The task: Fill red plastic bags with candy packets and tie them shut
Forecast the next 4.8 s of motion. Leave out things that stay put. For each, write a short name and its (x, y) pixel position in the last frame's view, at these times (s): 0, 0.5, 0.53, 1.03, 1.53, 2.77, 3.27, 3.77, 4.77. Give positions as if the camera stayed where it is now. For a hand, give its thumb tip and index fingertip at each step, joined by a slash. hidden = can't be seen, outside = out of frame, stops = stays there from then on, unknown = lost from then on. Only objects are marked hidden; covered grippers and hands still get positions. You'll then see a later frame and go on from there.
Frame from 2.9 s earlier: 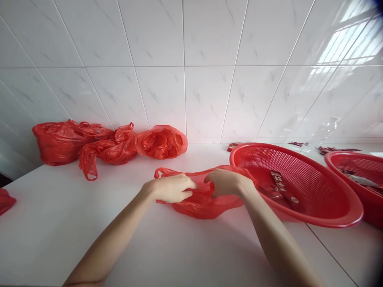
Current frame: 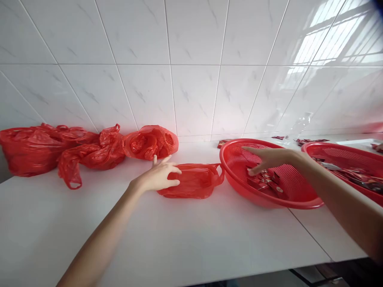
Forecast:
red and gold snack packet: hidden hidden hidden (250, 168) (252, 157) (186, 164) (190, 165) (188, 154) (183, 151)
handful of small wrapped candies: (267, 182) (260, 177) (260, 177) (255, 173) (253, 161) (187, 185) stops
left hand: (180, 183)/(182, 177) (200, 199)/(204, 194) (200, 199)/(204, 194) (201, 204)/(207, 198) (191, 191)/(195, 184) unknown
right hand: (249, 161)/(249, 143) (262, 197)/(244, 169) unknown

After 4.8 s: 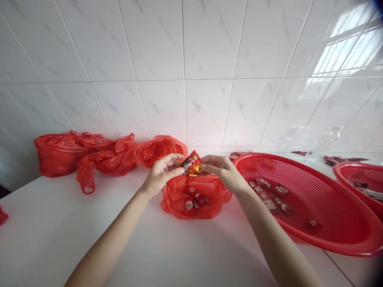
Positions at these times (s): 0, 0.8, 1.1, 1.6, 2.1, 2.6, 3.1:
red and gold snack packet: (193, 165) (201, 164) (202, 166) (202, 174) (199, 166) (198, 163) (200, 165)
left hand: (185, 169)/(184, 159) (194, 173)/(197, 165) (195, 175)/(199, 170) (199, 177)/(201, 181) (195, 172)/(195, 160) (189, 170)/(188, 155) (187, 165)/(199, 170)
right hand: (200, 166)/(197, 166) (209, 155)/(206, 160) (211, 154)/(210, 158) (205, 159)/(204, 166) (205, 159)/(204, 166) (208, 155)/(202, 160) (208, 156)/(212, 164)

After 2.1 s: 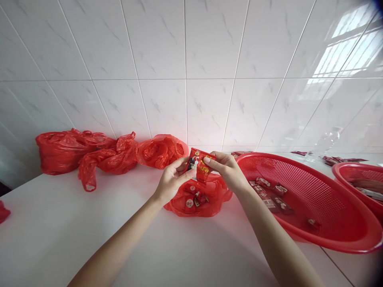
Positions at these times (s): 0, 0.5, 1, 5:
red and gold snack packet: (200, 165) (200, 162) (202, 164) (198, 191)
left hand: (196, 171)/(197, 159) (190, 169)/(190, 154) (189, 164)/(200, 168) (182, 221)/(190, 204)
right hand: (207, 158)/(205, 165) (210, 154)/(203, 159) (210, 155)/(213, 163) unknown

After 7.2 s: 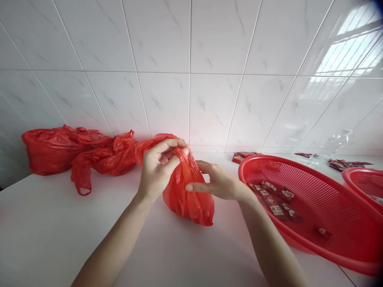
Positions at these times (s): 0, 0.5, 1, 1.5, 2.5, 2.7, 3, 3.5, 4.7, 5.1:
red plastic bag: (189, 191) (190, 174) (195, 199) (190, 197) (192, 210) (193, 215) (195, 202) (199, 189) (194, 186) (195, 183)
left hand: (188, 152)/(187, 145) (148, 140)/(141, 123) (184, 163)/(184, 149) (184, 152)/(182, 149) (187, 167)/(192, 155) (191, 163)/(196, 152) (192, 158)/(193, 146) (195, 174)/(199, 174) (200, 158)/(206, 162) (194, 151)/(196, 157)
right hand: (192, 188)/(187, 171) (226, 139)/(225, 149) (210, 147)/(211, 157) unknown

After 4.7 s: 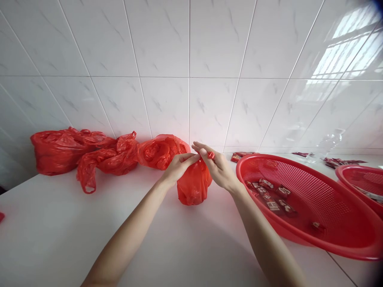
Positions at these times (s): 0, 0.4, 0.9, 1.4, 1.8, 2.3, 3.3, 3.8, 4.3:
red plastic bag: (194, 183) (195, 180) (191, 180) (189, 178) (197, 193) (185, 188) (208, 178) (208, 181) (190, 177)
left hand: (199, 155)/(205, 160) (193, 149)/(196, 155) (179, 152)/(177, 158) (175, 143)/(178, 146) (203, 163)/(199, 163) (185, 145)/(184, 149) (211, 167)/(211, 153) (209, 175)/(213, 161) (198, 157)/(196, 164)
right hand: (204, 150)/(193, 142) (205, 152)/(200, 155) (217, 174)/(220, 182) (205, 154)/(208, 170) (198, 153)/(201, 168) (181, 175)/(181, 179) (203, 156)/(204, 161) (199, 165)/(202, 170) (195, 166)/(202, 172)

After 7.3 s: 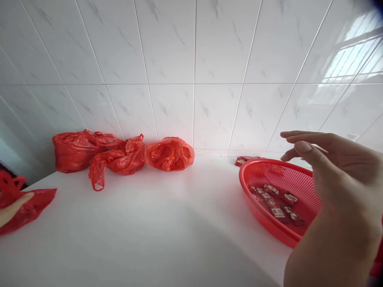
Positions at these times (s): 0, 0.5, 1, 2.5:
right hand: (297, 142)/(293, 136) (298, 142)/(294, 136) (283, 146)/(280, 140) (188, 194)/(186, 167)

